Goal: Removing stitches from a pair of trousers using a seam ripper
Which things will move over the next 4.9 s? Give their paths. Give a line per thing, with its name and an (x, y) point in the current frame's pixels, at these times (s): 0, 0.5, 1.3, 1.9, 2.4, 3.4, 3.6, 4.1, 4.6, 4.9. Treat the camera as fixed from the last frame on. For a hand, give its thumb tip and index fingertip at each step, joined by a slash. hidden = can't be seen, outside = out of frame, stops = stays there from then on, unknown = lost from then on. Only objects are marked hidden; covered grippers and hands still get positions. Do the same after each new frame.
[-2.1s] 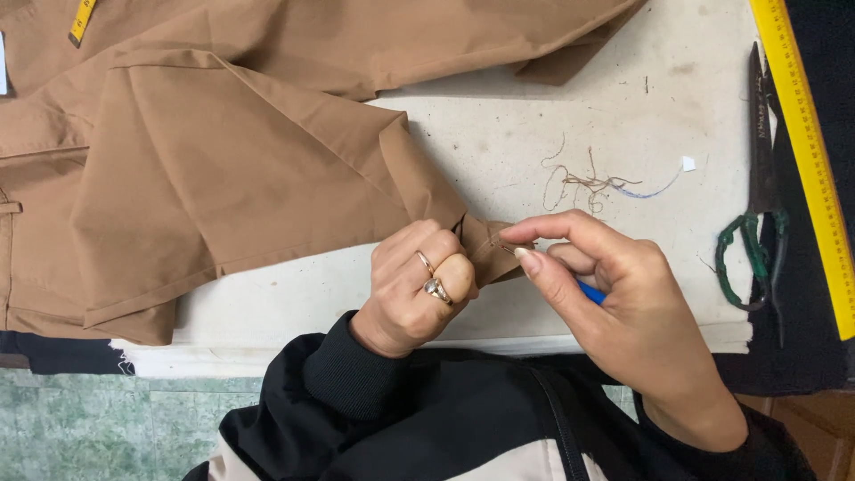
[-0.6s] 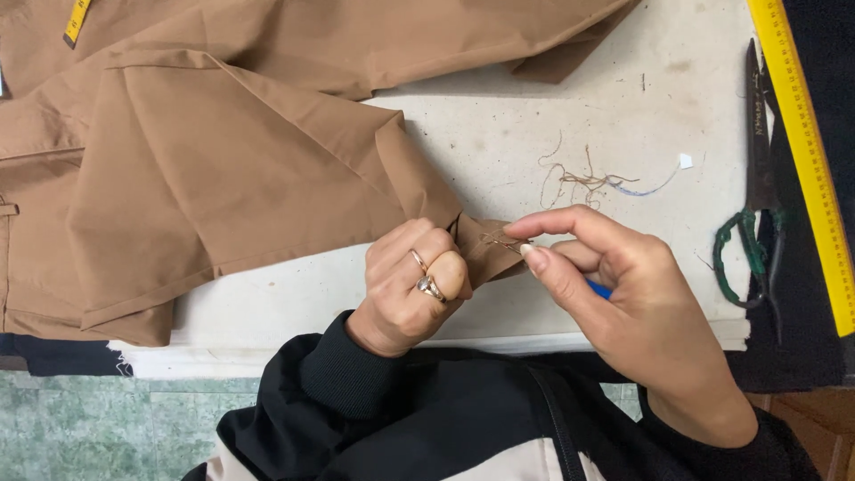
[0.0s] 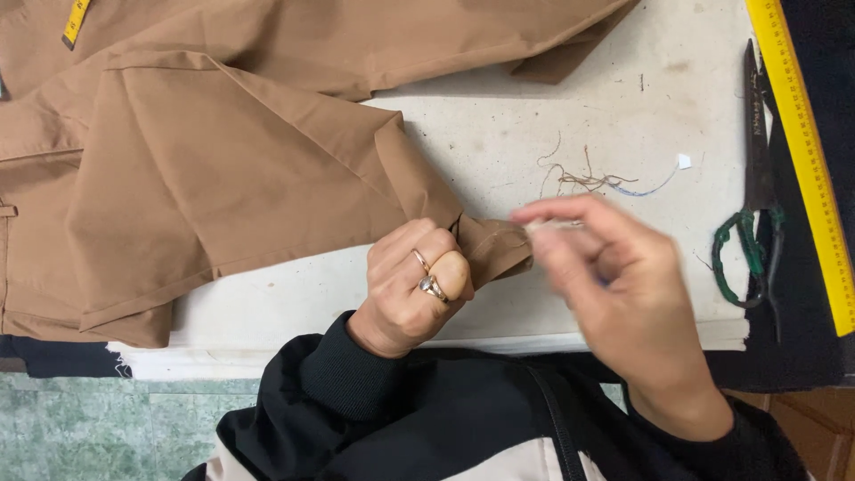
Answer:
blue-handled seam ripper: (590, 286) (591, 286) (658, 210) (595, 287) (592, 287) (595, 287) (597, 287) (601, 285) stops
left hand: (451, 244)/(439, 288) (455, 247)/(439, 284) (463, 256)/(443, 288) (443, 245)/(434, 289) (447, 246)/(439, 290) (440, 243)/(434, 291) (448, 247)/(436, 288) (449, 249)/(433, 288) (440, 244)/(434, 288) (450, 248)/(440, 290)
right hand: (535, 236)/(511, 225) (528, 256)/(505, 242) (672, 165)/(648, 160) (531, 258)/(505, 246) (530, 259)/(508, 248) (533, 255)/(507, 243) (535, 256)/(508, 245) (582, 212)/(556, 206) (539, 252)/(513, 244) (540, 256)/(511, 246)

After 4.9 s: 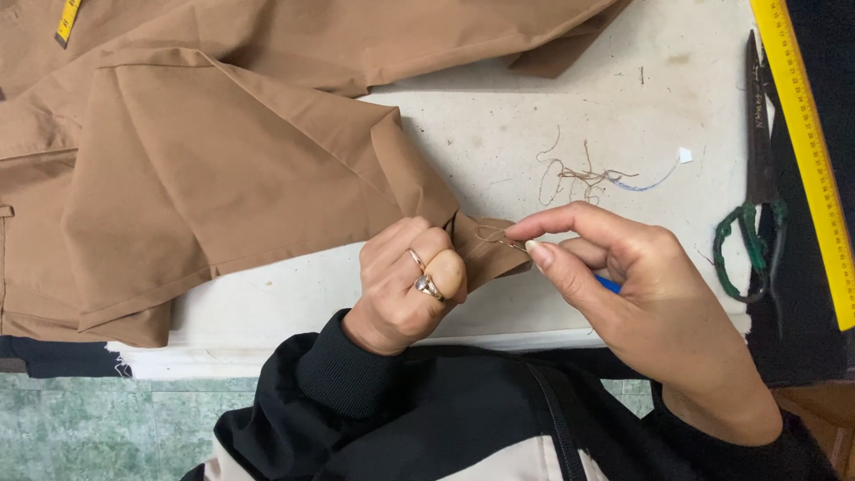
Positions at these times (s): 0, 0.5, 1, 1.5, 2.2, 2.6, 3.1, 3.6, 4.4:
blue-handled seam ripper: (601, 282) (621, 280) (602, 281) (594, 284) (597, 285) (599, 285) stops
left hand: (445, 246)/(436, 289) (425, 238)/(433, 290) (438, 245)/(430, 292) (438, 243)/(430, 290) (431, 234)/(424, 294) (442, 241)/(424, 296) (443, 241)/(426, 295) (449, 248)/(427, 298) (454, 251)/(432, 293)
right hand: (537, 254)/(508, 243) (545, 250)/(516, 238) (534, 253)/(508, 245) (530, 251)/(503, 243) (615, 199)/(584, 189) (533, 256)/(505, 244) stops

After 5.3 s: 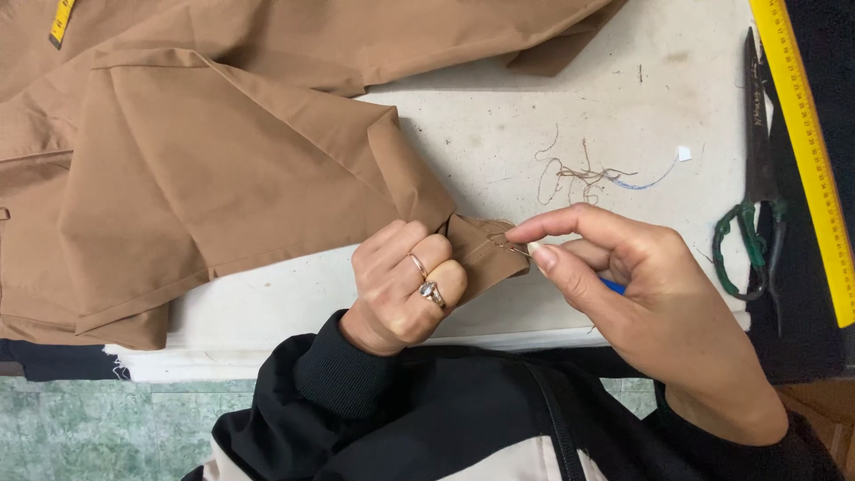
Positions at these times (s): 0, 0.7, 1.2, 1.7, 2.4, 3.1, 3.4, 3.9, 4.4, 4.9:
blue-handled seam ripper: (607, 283) (670, 186) (530, 246) (593, 231) (625, 237) (624, 236) (605, 226) (605, 250) (605, 278) (604, 279)
left hand: (442, 243)/(425, 298) (448, 255)/(427, 301) (493, 265)/(434, 301) (434, 244)/(420, 296) (477, 244)/(459, 287) (485, 211)/(472, 221) (496, 220)/(481, 238) (499, 208)/(488, 239) (504, 216)/(494, 253) (512, 223)/(500, 257)
right hand: (538, 255)/(508, 247) (696, 145)/(665, 142) (482, 277)/(469, 250) (540, 253)/(545, 255) (565, 224)/(564, 237) (539, 249)/(566, 218) (563, 212)/(563, 198) (605, 219)/(559, 178) (551, 250)/(533, 202) (552, 250)/(531, 206)

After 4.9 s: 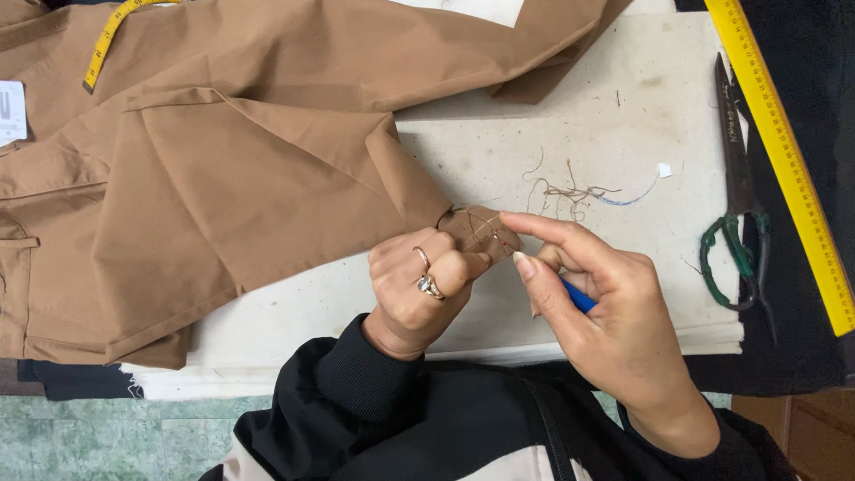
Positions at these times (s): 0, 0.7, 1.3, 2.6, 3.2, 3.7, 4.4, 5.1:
blue-handled seam ripper: (568, 287) (568, 287) (551, 288) (517, 259) (544, 239) (566, 296) (562, 289) (554, 292)
left hand: (485, 239)/(477, 270) (483, 242)/(475, 270) (481, 242)/(464, 274) (484, 253)/(486, 269) (500, 261)/(479, 289) (468, 236)/(463, 271) stops
right hand: (521, 263)/(501, 223) (520, 264)/(501, 228) (513, 255)/(502, 225) (525, 222)/(511, 231) (556, 189)/(531, 237) (514, 262)/(496, 219) stops

